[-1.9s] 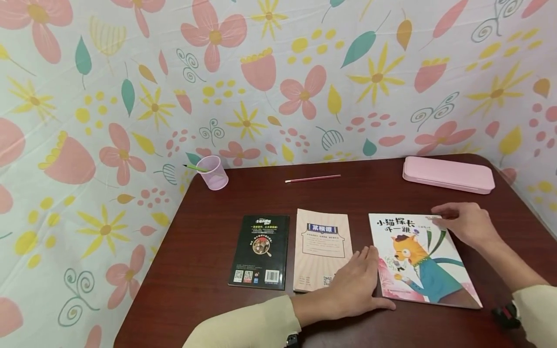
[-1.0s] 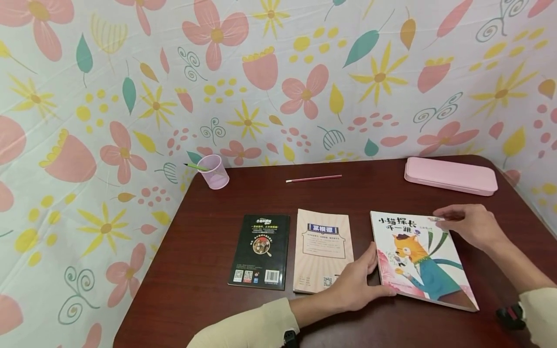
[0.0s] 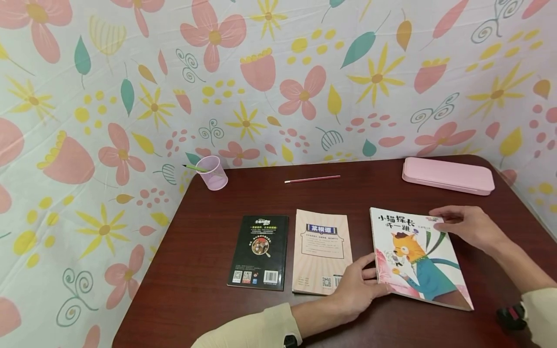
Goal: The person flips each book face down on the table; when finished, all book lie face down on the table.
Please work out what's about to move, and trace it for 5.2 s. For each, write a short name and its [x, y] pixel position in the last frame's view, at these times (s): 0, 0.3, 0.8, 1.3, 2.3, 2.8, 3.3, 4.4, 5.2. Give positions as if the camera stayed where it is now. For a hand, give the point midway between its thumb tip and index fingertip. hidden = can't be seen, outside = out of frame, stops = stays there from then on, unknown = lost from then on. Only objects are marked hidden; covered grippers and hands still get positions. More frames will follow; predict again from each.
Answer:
white picture book with cartoon cat cover: [419, 257] [421, 254] [420, 253] [415, 249] [424, 219] [424, 232] [423, 247] [418, 254] [420, 255]
left hand: [397, 270] [398, 269] [398, 267] [392, 266] [383, 251] [387, 265] [396, 282] [401, 288] [372, 214]
right hand: [442, 220] [440, 220] [440, 220] [442, 213] [461, 191] [458, 199] [453, 208] [445, 210] [466, 231]

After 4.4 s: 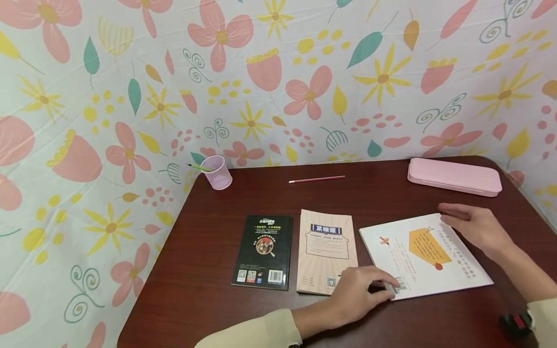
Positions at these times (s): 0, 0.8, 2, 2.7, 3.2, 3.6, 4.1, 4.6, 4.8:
left hand: [406, 289] [377, 214] [377, 227] [378, 229] [377, 237] [379, 251] [381, 268] [384, 279] [385, 282]
right hand: [451, 212] [473, 233] [490, 267] [492, 269] [493, 262] [487, 250] [469, 238] [453, 226] [449, 224]

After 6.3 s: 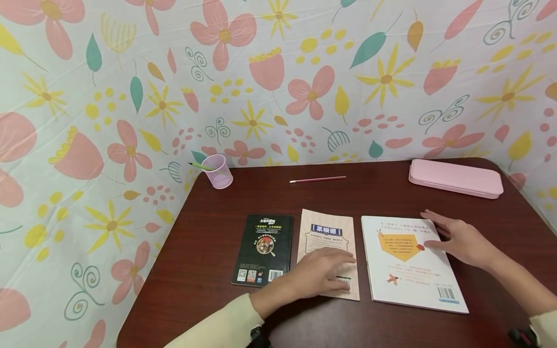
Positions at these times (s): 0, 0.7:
left hand: [363, 274] [330, 267]
right hand: [431, 230] [436, 252]

